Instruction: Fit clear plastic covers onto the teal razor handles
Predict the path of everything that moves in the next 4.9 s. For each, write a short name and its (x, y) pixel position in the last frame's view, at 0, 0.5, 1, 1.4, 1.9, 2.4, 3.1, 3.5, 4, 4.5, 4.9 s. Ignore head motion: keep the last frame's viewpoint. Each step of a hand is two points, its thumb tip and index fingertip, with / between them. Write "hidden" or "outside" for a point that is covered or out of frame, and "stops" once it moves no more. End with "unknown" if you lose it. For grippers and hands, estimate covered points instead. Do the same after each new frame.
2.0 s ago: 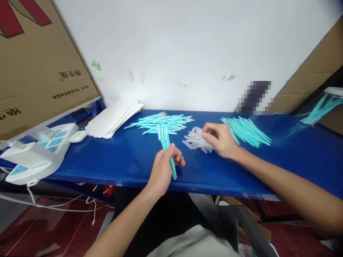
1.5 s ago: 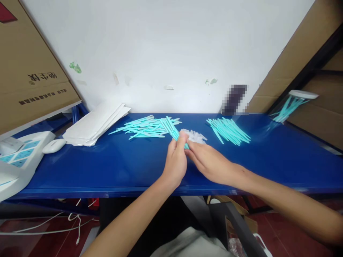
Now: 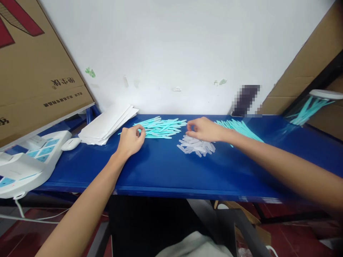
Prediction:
bunch of teal razor handles: hidden hidden (152, 137) (155, 156) (163, 163) (165, 159) (165, 164) (161, 163) (158, 164) (159, 165) (160, 165)
left hand: (144, 132)/(145, 135) (147, 137)/(149, 132) (140, 127)/(142, 126) (144, 160)/(149, 158) (155, 166)/(156, 166) (157, 170)/(161, 169) (163, 173)/(164, 175) (158, 163)/(157, 160) (143, 160)/(148, 157) (148, 164)/(146, 159) (156, 168)/(158, 164)
right hand: (188, 134)/(190, 135) (167, 140)/(170, 134) (167, 143)/(171, 142) (166, 161)/(170, 160) (176, 162)/(181, 165) (178, 159)/(180, 159) (175, 159)/(177, 157) (175, 156)/(177, 159) (180, 150)/(173, 146) (175, 157)/(171, 156) (173, 159)/(170, 155)

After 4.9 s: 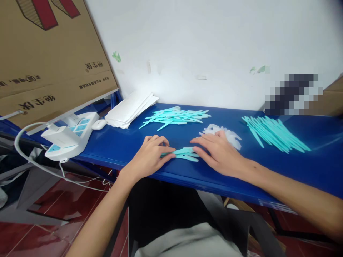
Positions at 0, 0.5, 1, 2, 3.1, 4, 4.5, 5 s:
bunch of teal razor handles: (180, 153) (179, 158) (178, 157) (183, 150) (191, 158) (192, 152) (194, 153) (193, 147)
handful of clear plastic covers: hidden hidden hidden hidden hidden hidden (209, 145) (247, 116)
left hand: (175, 155)/(177, 152) (174, 156)/(173, 159) (176, 157)/(176, 157) (177, 155)/(182, 147) (196, 163)/(191, 166) (190, 151)/(188, 164) (192, 153)/(188, 167) (186, 147)/(184, 162)
right hand: (194, 149)/(190, 145) (191, 161)/(191, 158) (194, 158)/(186, 149) (195, 153)/(189, 150) (204, 159)/(205, 159) (200, 143)/(202, 155) (201, 141)/(212, 158) (251, 101)/(248, 123)

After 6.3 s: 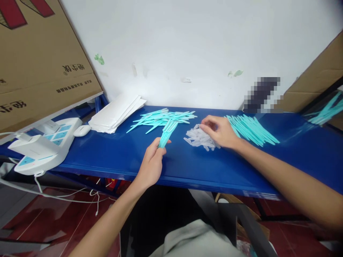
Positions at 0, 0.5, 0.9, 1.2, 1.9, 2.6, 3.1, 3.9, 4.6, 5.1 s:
bunch of teal razor handles: (166, 137) (200, 125) (221, 125) (259, 118) (254, 126) hidden hidden hidden hidden hidden
bunch of teal razor handles: hidden hidden hidden hidden hidden hidden hidden (146, 125) (146, 125) (112, 121)
right hand: (198, 129)/(201, 129) (194, 134)/(191, 141) (219, 123)/(216, 132) (249, 116)/(262, 120) (240, 115)/(240, 111) (249, 129)/(271, 130) (243, 123)/(256, 128) (176, 125)/(171, 119) (169, 114)/(167, 114) (162, 125)/(158, 123)

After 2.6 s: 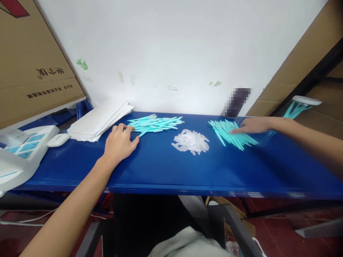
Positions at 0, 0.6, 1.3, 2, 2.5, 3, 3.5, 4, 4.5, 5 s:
bunch of teal razor handles: hidden hidden (133, 132) (133, 132) (95, 129) (136, 149) (122, 146) (80, 146) (133, 149) (139, 147)
single teal razor handle: hidden hidden hidden (132, 150) (132, 150) (132, 150) (132, 150) (123, 160) hidden hidden
left hand: (138, 136)/(134, 131) (143, 134)/(139, 124) (130, 138)/(129, 136) (117, 143)/(123, 141) (90, 132)/(85, 140) (136, 153)/(132, 165) (128, 148)/(131, 158) (93, 141)/(97, 141) (139, 143)/(147, 149) (146, 146)/(151, 157)
right hand: (229, 133)/(247, 133) (225, 128)/(235, 132) (164, 131)/(159, 126) (157, 121)/(155, 121) (148, 132)/(146, 130) (140, 118)/(154, 135) (139, 135)/(139, 144) (138, 154)/(138, 155) (133, 160)/(140, 161) (145, 152)/(162, 154)

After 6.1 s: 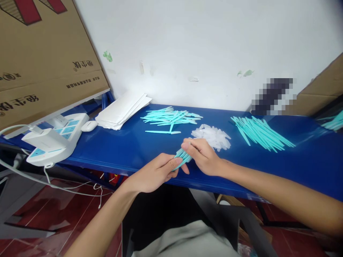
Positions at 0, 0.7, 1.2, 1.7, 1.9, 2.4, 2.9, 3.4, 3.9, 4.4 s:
bunch of teal razor handles: (180, 159) (162, 153) (166, 150) (174, 147) (193, 139) (240, 131) (267, 131) hidden hidden hidden
handful of clear plastic covers: (188, 147) (222, 113) (206, 131) (206, 131) hidden hidden hidden hidden hidden hidden
left hand: (185, 157)/(187, 177) (165, 151)/(161, 170) (176, 144)/(167, 159) (183, 135)/(180, 147) (198, 130)/(201, 135) (214, 128)/(213, 125) (168, 135)/(169, 131) (171, 129)/(165, 130) (155, 132)/(153, 136) (158, 135)/(155, 135)
right hand: (181, 146)/(190, 162) (216, 102)/(223, 119) (202, 126)/(212, 130) (204, 131)/(204, 134) (196, 153)/(195, 158) (239, 135)/(247, 145) (263, 128)/(273, 133) (239, 118)/(244, 122) (188, 119)/(182, 117) (185, 111)/(183, 115)

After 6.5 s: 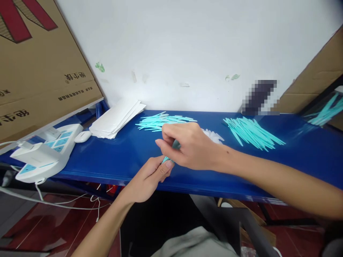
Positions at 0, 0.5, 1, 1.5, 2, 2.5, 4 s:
bunch of teal razor handles: (169, 155) (169, 152) (167, 150) (165, 151) (164, 158) (165, 156) (164, 148)
left hand: (171, 160)/(167, 177) (173, 156)/(177, 169) (167, 148)/(173, 163) (166, 145)/(172, 158) (168, 148)/(167, 167) (164, 147)/(173, 165) (160, 149)/(163, 161)
right hand: (161, 140)/(176, 148) (163, 129)/(172, 139) (161, 129)/(165, 135) (160, 131)/(162, 133) (158, 132)/(157, 137) (160, 136)/(160, 140) (161, 133)/(167, 142)

